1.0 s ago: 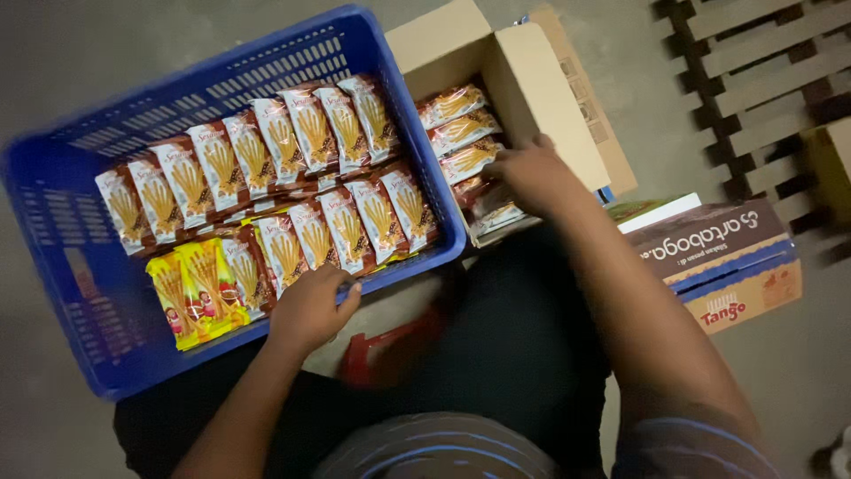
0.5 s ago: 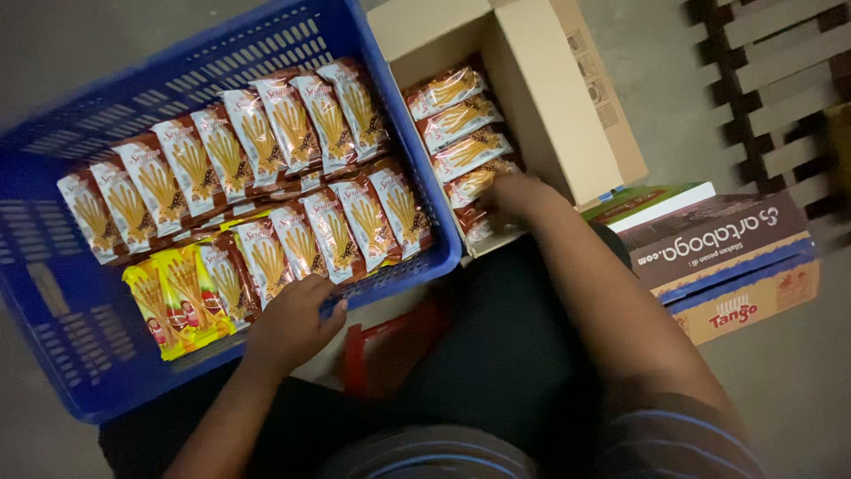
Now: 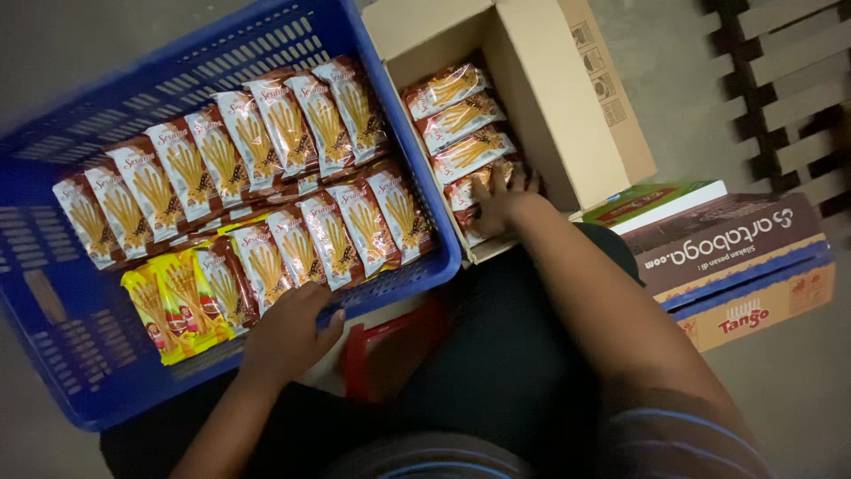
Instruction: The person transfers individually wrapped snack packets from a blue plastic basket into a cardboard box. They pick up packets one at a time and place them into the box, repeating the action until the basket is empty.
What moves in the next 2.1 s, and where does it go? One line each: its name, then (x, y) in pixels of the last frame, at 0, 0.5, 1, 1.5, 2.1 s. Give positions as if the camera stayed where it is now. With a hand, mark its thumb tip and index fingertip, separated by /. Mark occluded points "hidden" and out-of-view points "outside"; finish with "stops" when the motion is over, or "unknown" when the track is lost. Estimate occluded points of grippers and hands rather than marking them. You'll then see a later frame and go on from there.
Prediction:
blue plastic basket: (223, 210) (226, 212) (216, 214) (181, 229) (205, 223)
left hand: (346, 314)/(334, 307) (344, 316)/(335, 304) (344, 312)/(333, 305) (336, 315)/(326, 309) (175, 322)/(184, 324)
right hand: (463, 224)/(476, 178) (456, 220)/(472, 179) (484, 146)/(481, 155) (419, 224)/(429, 173) (415, 238)/(409, 186)

